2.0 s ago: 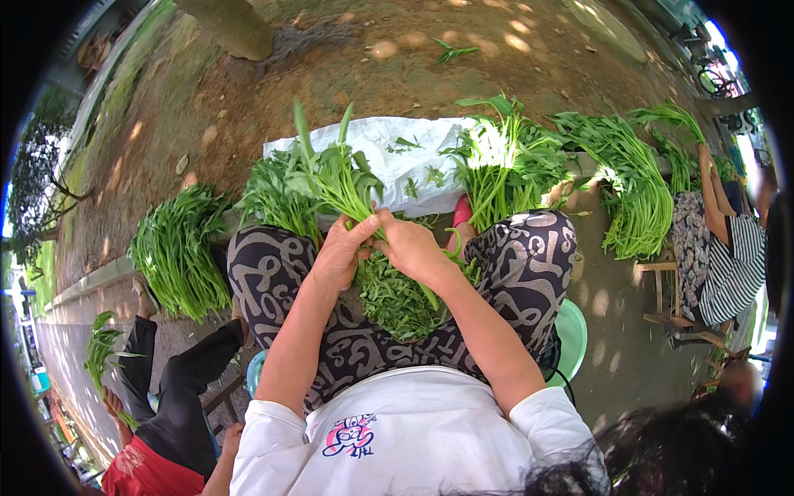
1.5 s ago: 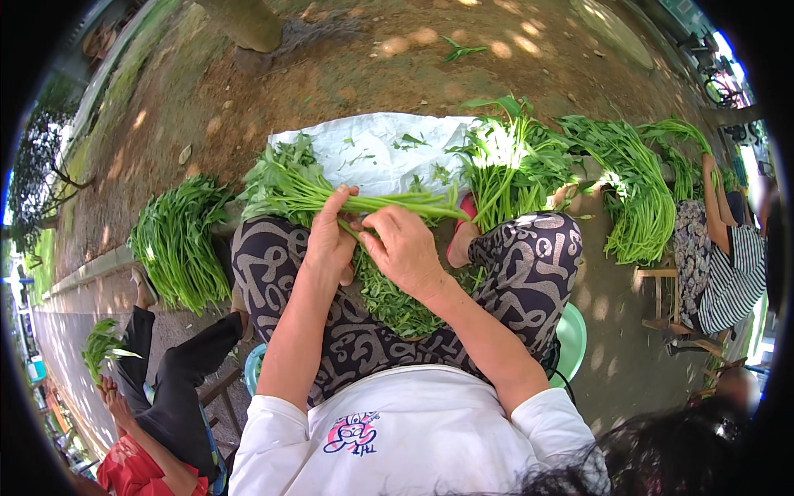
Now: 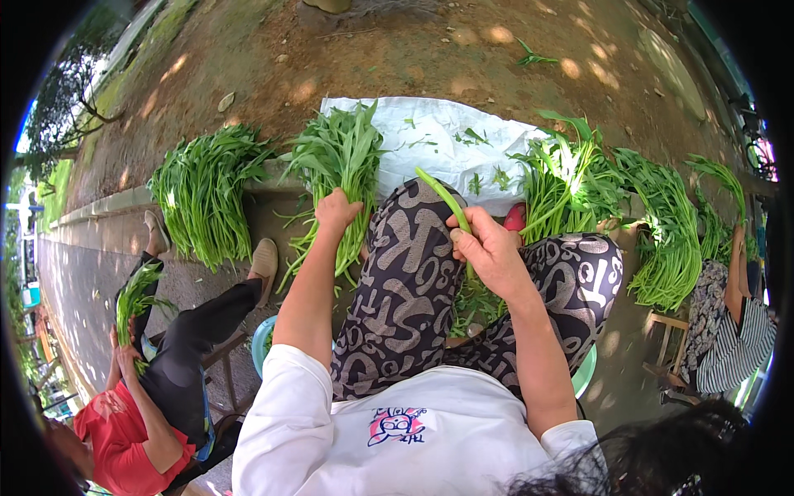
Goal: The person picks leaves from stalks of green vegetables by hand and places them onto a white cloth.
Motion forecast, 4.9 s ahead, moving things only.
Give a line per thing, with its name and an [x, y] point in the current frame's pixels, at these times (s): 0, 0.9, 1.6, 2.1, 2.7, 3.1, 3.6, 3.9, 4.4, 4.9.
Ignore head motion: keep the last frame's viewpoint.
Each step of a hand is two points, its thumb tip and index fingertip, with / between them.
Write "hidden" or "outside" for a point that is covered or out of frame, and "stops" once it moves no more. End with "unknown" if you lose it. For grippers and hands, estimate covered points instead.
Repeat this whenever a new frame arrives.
bunch of leafy water spinach: [339, 174] [351, 154] stops
thick leafless green stalk: [457, 211] [466, 209] [376, 227] [362, 228] [375, 226] [370, 222] [377, 222] [378, 226] [371, 222] [368, 223]
left hand: [359, 207]/[340, 198] [413, 246]/[414, 231] [329, 212]/[342, 191] [355, 228]/[351, 217] [379, 228]/[376, 211] [372, 224]/[368, 205] [376, 228]/[373, 210] stops
right hand: [456, 236]/[453, 226] [465, 218]/[448, 206] [445, 247]/[435, 238] [435, 234]/[433, 231] [436, 245]/[440, 241] [443, 239]/[441, 233] [462, 209]/[457, 211] [459, 216]/[451, 214] [437, 233]/[436, 227] [459, 211]/[452, 216]

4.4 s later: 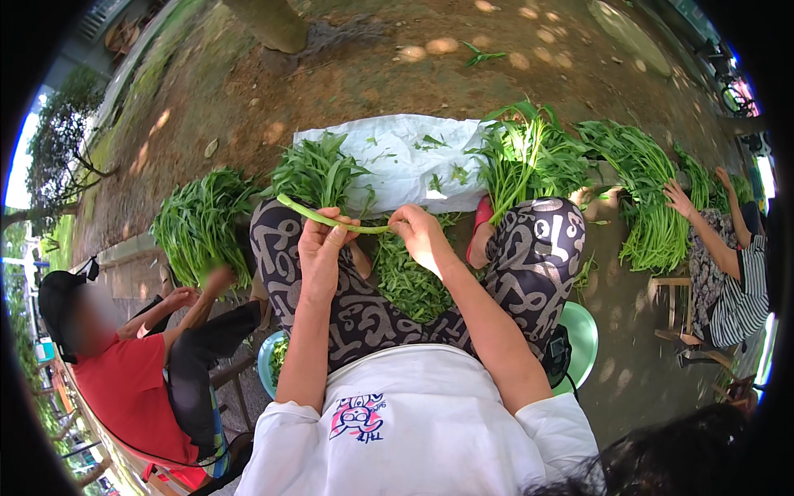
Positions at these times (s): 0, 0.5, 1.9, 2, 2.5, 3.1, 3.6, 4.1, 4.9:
thick leafless green stalk: [331, 222] [329, 223] [332, 218] [332, 217] [332, 217] [337, 213] [338, 210] [348, 202] [362, 214]
left hand: [341, 225]/[338, 211] [336, 225]/[333, 210] [351, 228]/[348, 211] [352, 228]/[350, 211] [353, 229]/[348, 208] [359, 229]/[361, 218] [362, 228]/[359, 214] [372, 235]/[368, 222] [369, 239]/[377, 223]
right hand: [392, 225]/[393, 221] [409, 203]/[405, 209] [383, 236]/[384, 232] [383, 236]/[385, 234] [386, 228]/[383, 230] [378, 244]/[380, 239] [381, 240]/[381, 234] [379, 241]/[381, 237] [378, 241]/[379, 248]

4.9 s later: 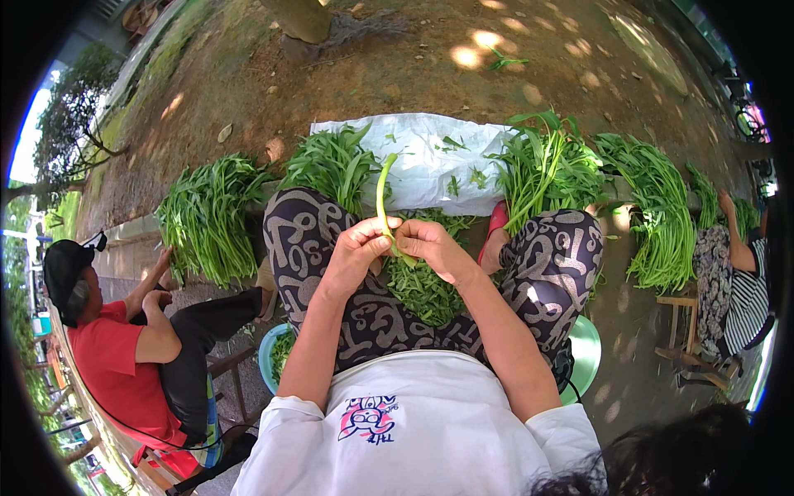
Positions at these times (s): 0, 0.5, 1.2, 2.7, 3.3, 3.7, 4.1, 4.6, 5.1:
thick leafless green stalk: [382, 211] [380, 198] [370, 206] [362, 216] [363, 217] [364, 215] [368, 214] [369, 222] [377, 209]
left hand: [388, 237]/[397, 221] [394, 237]/[395, 220] [388, 232]/[392, 229] [360, 217]/[367, 207] [372, 222]/[370, 208] [381, 225]/[378, 214] [375, 218]/[374, 209] [362, 212]/[364, 204] [380, 220]/[381, 210]
right hand: [398, 239]/[397, 247] [397, 246]/[399, 242] [399, 254]/[400, 251] [415, 219]/[413, 225] [411, 224]/[408, 216] [401, 236]/[404, 230] [403, 238]/[406, 232] [404, 246]/[407, 239] [407, 240]/[408, 232]

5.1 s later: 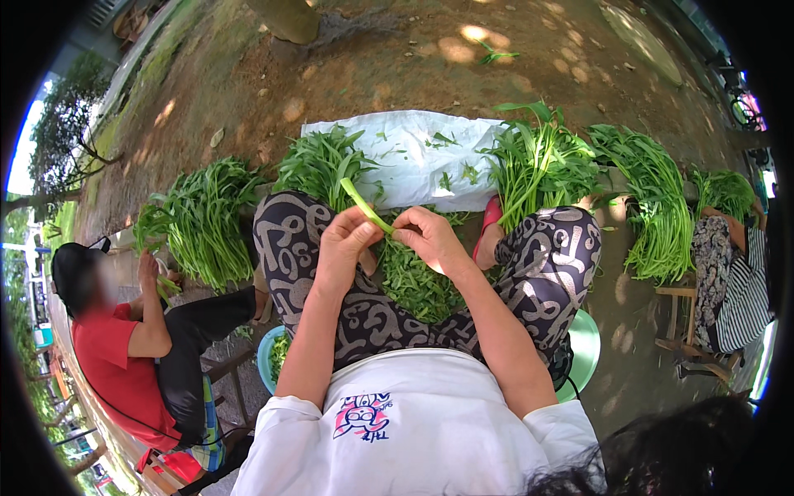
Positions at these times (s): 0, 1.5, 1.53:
left hand: [369, 220]/[370, 210] [370, 238]/[386, 222] [369, 235]/[386, 221]

